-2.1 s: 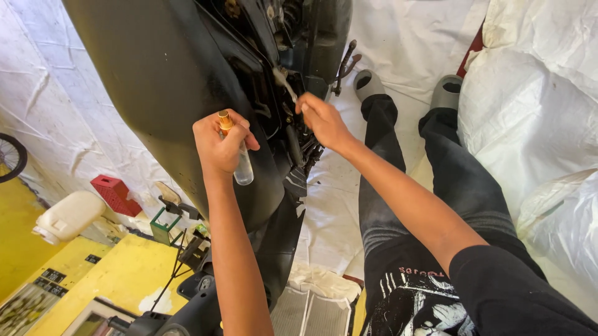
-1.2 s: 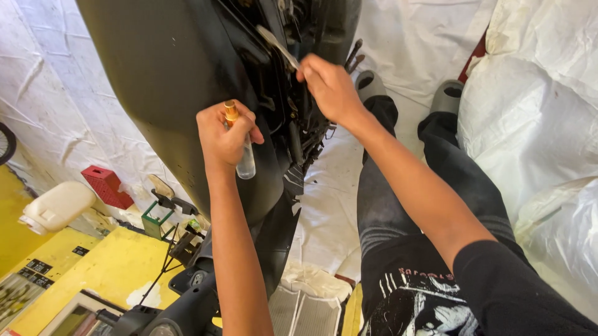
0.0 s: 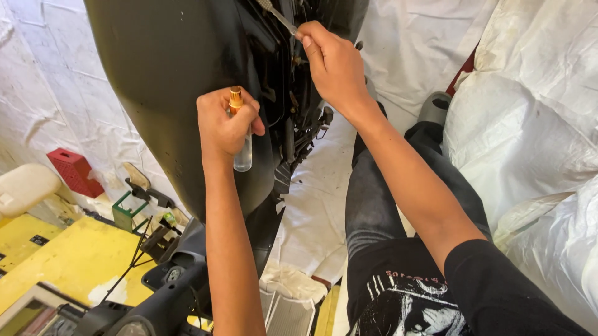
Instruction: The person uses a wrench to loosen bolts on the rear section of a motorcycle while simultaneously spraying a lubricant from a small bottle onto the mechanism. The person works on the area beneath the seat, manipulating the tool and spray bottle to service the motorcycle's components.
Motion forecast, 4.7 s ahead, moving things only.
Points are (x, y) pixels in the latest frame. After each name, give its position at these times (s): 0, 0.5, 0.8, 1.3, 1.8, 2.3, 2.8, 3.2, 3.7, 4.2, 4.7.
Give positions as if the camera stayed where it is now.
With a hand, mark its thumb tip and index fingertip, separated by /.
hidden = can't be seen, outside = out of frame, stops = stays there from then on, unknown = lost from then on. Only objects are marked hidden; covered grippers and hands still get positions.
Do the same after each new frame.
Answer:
slim grey toothbrush-like tool: (282, 19) (276, 37) (268, 13) (265, 23) (269, 49) (274, 56) (278, 68) (275, 61) (299, 86) (284, 91) (286, 89)
right hand: (307, 38)/(299, 38) (306, 57)/(299, 50) (292, 22)/(288, 29) (295, 40)/(301, 43) (293, 60)/(298, 64) (298, 54)/(301, 69) (301, 79)/(304, 88) (300, 76)/(299, 90) (320, 95)/(320, 110) (306, 95)/(314, 102) (303, 79)/(311, 79)

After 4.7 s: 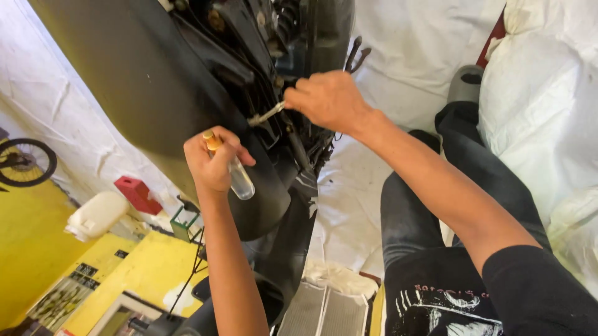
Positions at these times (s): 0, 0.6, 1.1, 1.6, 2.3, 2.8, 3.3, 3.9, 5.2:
slim grey toothbrush-like tool: (271, 112) (270, 108) (281, 121) (281, 138) (281, 146) (286, 153) (299, 149) (295, 130) (274, 102)
left hand: (237, 145)/(238, 154) (228, 148)/(236, 148) (230, 149)/(238, 149) (229, 145)/(236, 146) (226, 143)/(235, 145) (233, 135)/(240, 145) (231, 129)/(232, 131) (233, 132)/(242, 142) (228, 144)/(235, 163)
right hand: (285, 100)/(295, 97) (286, 91)/(305, 90) (299, 102)/(309, 102) (288, 123)/(297, 120) (286, 127)/(293, 129) (295, 137)/(301, 139) (307, 135)/(316, 139) (311, 109)/(314, 111) (277, 78)/(292, 70)

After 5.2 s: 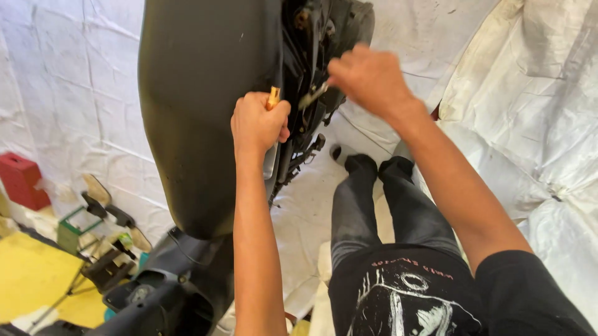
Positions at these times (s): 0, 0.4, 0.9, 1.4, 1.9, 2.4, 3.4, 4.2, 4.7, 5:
clear spray bottle with gold nozzle: (271, 135) (270, 122) (275, 112) (275, 115) (277, 104) (355, 95) (294, 120) (262, 87) (260, 85) (252, 87)
slim grey toothbrush-like tool: (318, 93) (316, 86) (318, 50) (327, 17) outside outside (337, 6) outside outside outside
left hand: (280, 111)/(281, 129) (278, 111)/(279, 129) (279, 114)/(280, 125) (281, 119)/(280, 130) (287, 98)/(292, 117) (332, 43)/(348, 63) (307, 118)/(295, 121) (279, 84)/(282, 92) (269, 69)/(273, 76) (259, 64)/(272, 84)
right hand: (328, 75)/(344, 73) (334, 71)/(346, 67) (335, 35)/(347, 29) (348, 9)/(357, 6) outside outside (360, 13)/(372, 18) (361, 12)/(374, 19) outside outside

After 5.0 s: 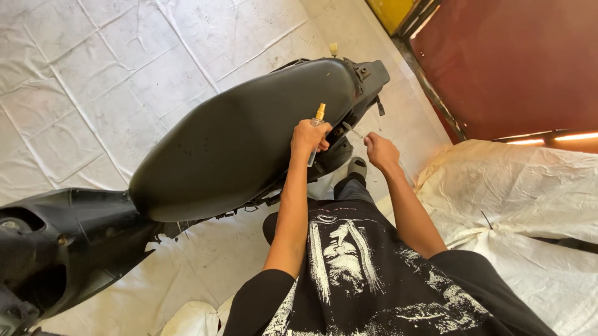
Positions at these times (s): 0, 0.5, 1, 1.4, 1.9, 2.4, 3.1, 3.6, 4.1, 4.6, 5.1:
clear spray bottle with gold nozzle: (316, 135) (318, 130) (323, 126) (325, 126) (330, 128) (332, 128) (332, 140) (315, 152) (301, 148) (297, 148) (307, 157)
slim grey toothbrush-like tool: (356, 133) (357, 130) (363, 128) (358, 131) (362, 122) (366, 121) (370, 122) (368, 123) (359, 134) (362, 134) (360, 143)
left hand: (328, 130)/(324, 141) (331, 103)/(330, 135) (323, 94)/(332, 130) (323, 95)/(335, 129) (321, 100)/(336, 129) (323, 99)/(339, 129) (322, 107)/(337, 136) (318, 126)/(320, 145) (306, 128)/(307, 138) (307, 135)/(305, 144) (315, 135)/(312, 144)
right hand: (367, 139)/(367, 144) (370, 135)/(370, 140) (374, 134)/(373, 139) (371, 132)/(371, 136) (377, 123)/(379, 126) (382, 120)/(385, 122) (384, 125)/(386, 131) (378, 132)/(378, 135) (368, 140)/(370, 144) (371, 143)/(372, 147) (368, 151)/(368, 152)

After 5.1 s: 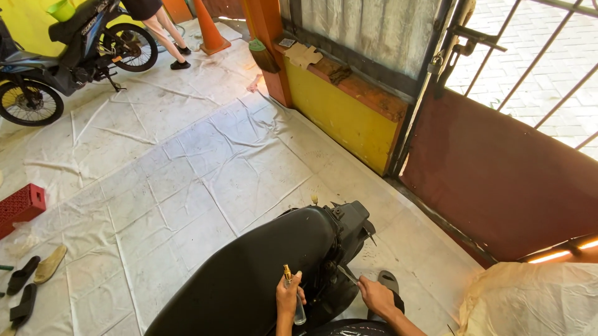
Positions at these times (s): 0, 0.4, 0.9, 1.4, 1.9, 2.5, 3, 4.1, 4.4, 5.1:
clear spray bottle with gold nozzle: (294, 295) (294, 296) (295, 295) (319, 284) (355, 236) (346, 233) (345, 245) (363, 227) (366, 226) (357, 222)
slim grey toothbrush-like tool: (350, 276) (356, 276) (352, 274) (352, 270) (369, 232) (354, 222) (370, 225) (345, 209) (346, 204) (346, 203)
left hand: (299, 273)/(300, 282) (299, 275)/(298, 281) (299, 272)/(298, 281) (315, 266)/(310, 262) (351, 221)/(333, 217) (350, 222)/(331, 217) (346, 232)/(322, 230) (350, 218)/(333, 225) (353, 216)/(339, 221) (352, 219)/(338, 222)
right hand: (359, 284)/(362, 285) (363, 279)/(367, 278) (360, 281)/(362, 287) (361, 274)/(364, 278) (382, 232)/(384, 236) (366, 222)/(367, 227) (383, 227)/(382, 234) (355, 203)/(359, 207) (355, 197)/(360, 201) (355, 197)/(359, 199)

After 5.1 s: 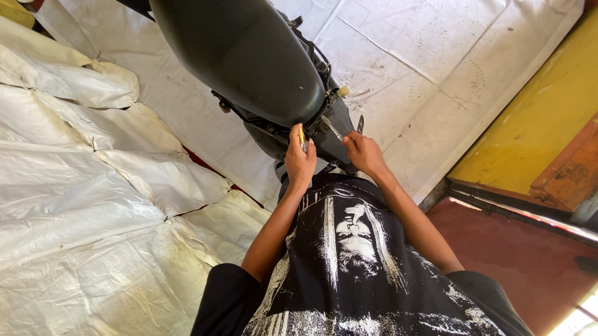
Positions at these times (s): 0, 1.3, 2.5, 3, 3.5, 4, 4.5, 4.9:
clear spray bottle with gold nozzle: (305, 147) (287, 135) (286, 114) (288, 112) (289, 112) (288, 117) (290, 118) (292, 122)
slim grey toothbrush-like tool: (335, 131) (326, 128) (330, 124) (334, 125) (334, 127) (338, 122) (336, 123) (340, 116)
left hand: (309, 141)/(299, 124) (297, 132)/(290, 115) (294, 106)/(288, 103) (296, 108)/(288, 107) (297, 108)/(288, 107) (296, 107)/(289, 110) stops
right hand: (343, 140)/(344, 147) (335, 138)/(337, 139) (342, 131)/(340, 130) (347, 132)/(343, 131) (351, 136)/(343, 127) (350, 135)/(346, 126) (351, 136)/(346, 126) (352, 128)/(348, 117)

